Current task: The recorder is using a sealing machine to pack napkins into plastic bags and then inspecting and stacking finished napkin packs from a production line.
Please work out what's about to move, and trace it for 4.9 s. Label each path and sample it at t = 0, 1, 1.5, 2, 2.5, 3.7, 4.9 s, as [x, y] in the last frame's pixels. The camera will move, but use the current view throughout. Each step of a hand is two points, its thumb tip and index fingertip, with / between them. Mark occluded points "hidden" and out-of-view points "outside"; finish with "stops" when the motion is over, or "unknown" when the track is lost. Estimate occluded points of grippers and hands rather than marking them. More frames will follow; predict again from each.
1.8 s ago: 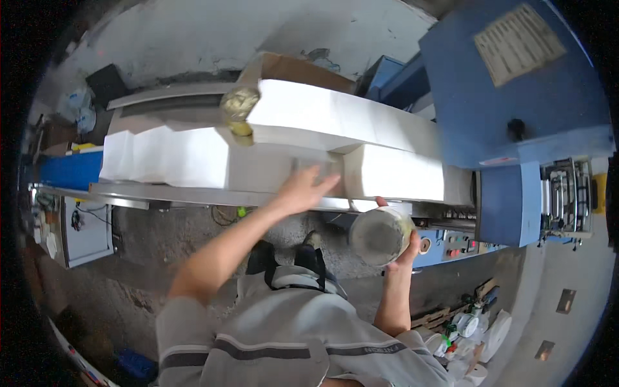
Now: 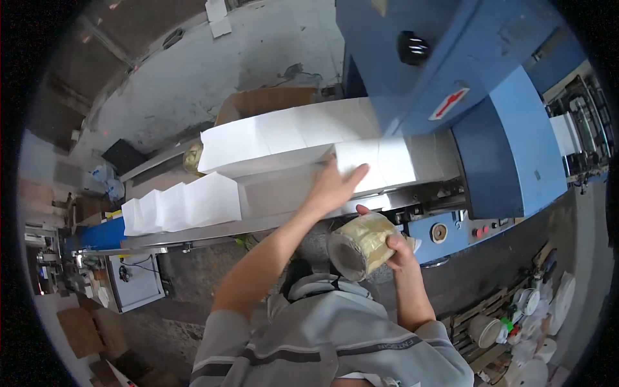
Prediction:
tape-wrapped cylindrical weight: [362, 246] [319, 186] [352, 176] stops
stack of white napkins: [356, 164] [238, 197] [208, 227] [230, 298] [192, 346] [75, 253] [68, 253]
left hand: [363, 168]/[342, 163] [222, 225]/[219, 200] [225, 243]/[237, 210] [252, 284]/[266, 263] [215, 331]/[206, 300] [169, 332]/[172, 331] [124, 292]/[127, 294]
right hand: [393, 239]/[364, 212] [325, 197]/[350, 157] [311, 205]/[325, 184] [296, 283]/[293, 265] [235, 345]/[237, 312] [88, 236]/[91, 230] [98, 240]/[102, 240]

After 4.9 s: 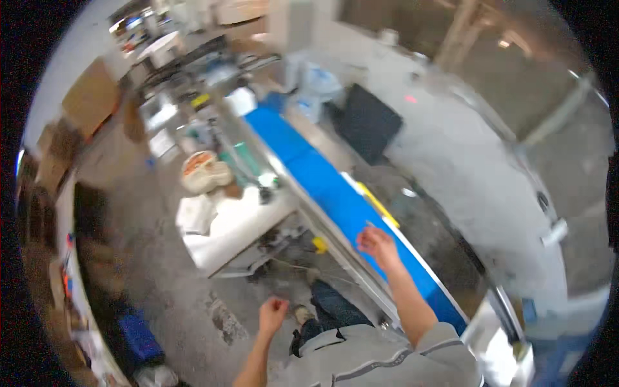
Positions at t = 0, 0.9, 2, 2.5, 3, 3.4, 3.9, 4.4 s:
stack of white napkins: [501, 343] [501, 343] [450, 331] [319, 283] [273, 115] [233, 97] stops
left hand: [290, 306]/[287, 308] [473, 319]/[464, 314] [408, 314]/[413, 295] [297, 283]/[300, 273] [260, 302]/[256, 301] [254, 292]/[251, 291] [279, 287]/[279, 287] [398, 306]/[394, 297]
right hand: [373, 231]/[367, 230] [518, 379]/[515, 381] [463, 303]/[440, 291] [349, 260]/[353, 235] [290, 128]/[295, 128] [285, 133]/[291, 136] [347, 209]/[346, 207] [458, 318]/[460, 306]

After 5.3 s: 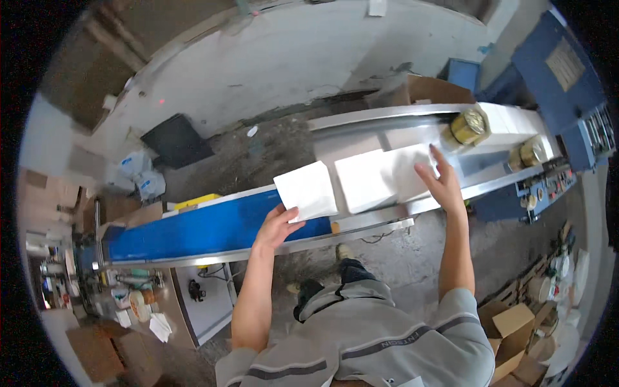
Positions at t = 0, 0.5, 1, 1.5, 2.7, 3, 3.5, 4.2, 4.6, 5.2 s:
stack of white napkins: [306, 191] [180, 276] [146, 291] [108, 247] [108, 261] [108, 261] [108, 261] [106, 260] [108, 255] [108, 254]
stack of white napkins: [411, 172] [360, 208] hidden hidden hidden hidden hidden hidden hidden hidden
left hand: [296, 209]/[299, 202] [198, 277]/[199, 257] [159, 295]/[167, 289] [198, 320]/[204, 323] [221, 328]/[225, 328] [215, 324]/[218, 323] [204, 317]/[207, 313] [192, 339]/[197, 339] [182, 324]/[189, 326] [186, 324]/[191, 325]
right hand: [422, 166]/[431, 152] [213, 216]/[214, 220] [161, 269]/[167, 250] [116, 241]/[120, 237] [132, 237]/[136, 240] [173, 234]/[177, 235] [171, 251]/[176, 249] [120, 258]/[111, 256] [120, 256]/[114, 261] [120, 252]/[111, 253]

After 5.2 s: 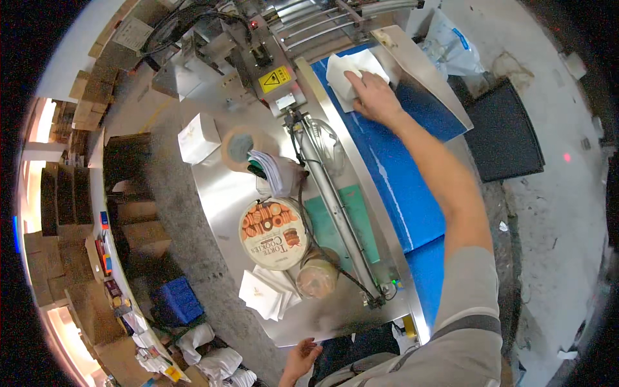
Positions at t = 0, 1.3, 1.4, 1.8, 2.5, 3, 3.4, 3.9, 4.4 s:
stack of white napkins: [355, 77] [363, 69] [360, 68] [362, 68] [418, 148] outside outside outside outside
left hand: [321, 349]/[316, 341] [329, 63]/[345, 73] [328, 61]/[343, 73] [357, 66]/[362, 77] [366, 164]/[368, 147] [339, 374]/[339, 341] [298, 369]/[342, 358] [288, 383]/[316, 363] [283, 382]/[314, 361]
right hand: [360, 99]/[349, 73] [355, 97]/[350, 72] [354, 93]/[348, 70] [360, 101]/[359, 69] [452, 138]/[406, 132] [397, 379]/[408, 307] outside/[376, 366] outside/[299, 383] outside/[356, 350]

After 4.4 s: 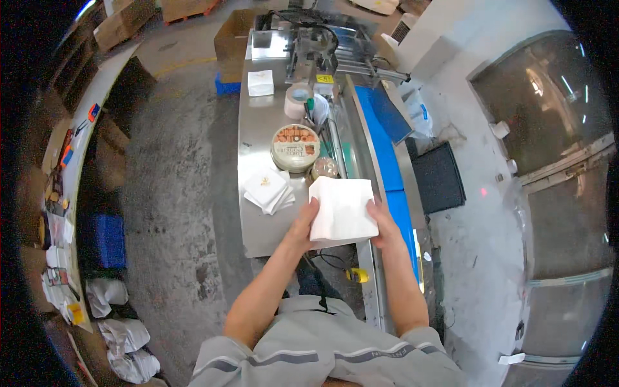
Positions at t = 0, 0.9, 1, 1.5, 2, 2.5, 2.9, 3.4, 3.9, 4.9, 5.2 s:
stack of white napkins: [342, 210] [383, 182] [384, 179] [389, 96] [362, 94] [367, 98] stops
stack of white napkins: hidden hidden hidden hidden hidden hidden outside outside outside [423, 314] [424, 212]
left hand: [315, 198]/[334, 195] [363, 182]/[347, 165] [364, 178]/[349, 163] [319, 207]/[313, 204] [307, 248]/[301, 247] [309, 255]/[305, 252] [347, 281]/[343, 283] [416, 355]/[410, 350] outside [407, 307]/[403, 296] [339, 259]/[336, 261]
right hand: [370, 199]/[362, 194] [390, 198]/[390, 184] [391, 195]/[391, 181] [389, 107]/[387, 106] [364, 98]/[366, 105] [384, 127]/[377, 132] [423, 259]/[415, 256] outside outside [426, 319]/[434, 301] [426, 221]/[427, 216]

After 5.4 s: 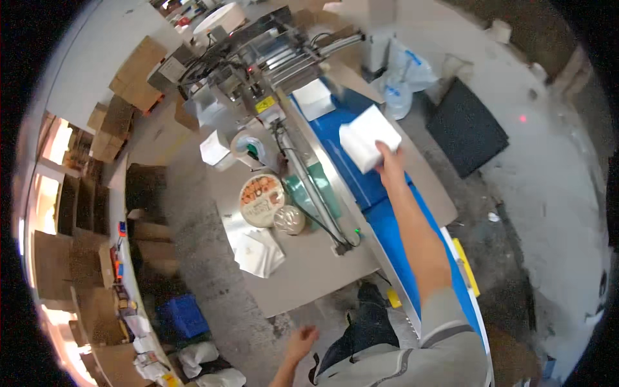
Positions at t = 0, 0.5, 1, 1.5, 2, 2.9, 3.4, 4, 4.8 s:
stack of white napkins: [369, 138] [326, 127] [333, 128] stops
stack of white napkins: outside outside outside outside outside [431, 371] [406, 300] [356, 164] [355, 171]
left hand: [316, 331]/[316, 331] [322, 333]/[320, 331] [330, 336]/[328, 331] [416, 365]/[417, 359] outside/[489, 386] outside/[437, 364] [330, 333]/[337, 325] [316, 344]/[314, 341] [321, 335]/[317, 332]
right hand: [377, 145]/[385, 141] [334, 130]/[353, 133] [413, 208]/[408, 211] [463, 373]/[466, 364] outside outside/[475, 360] [419, 310]/[428, 287] [363, 165]/[372, 164] [362, 138]/[376, 135]

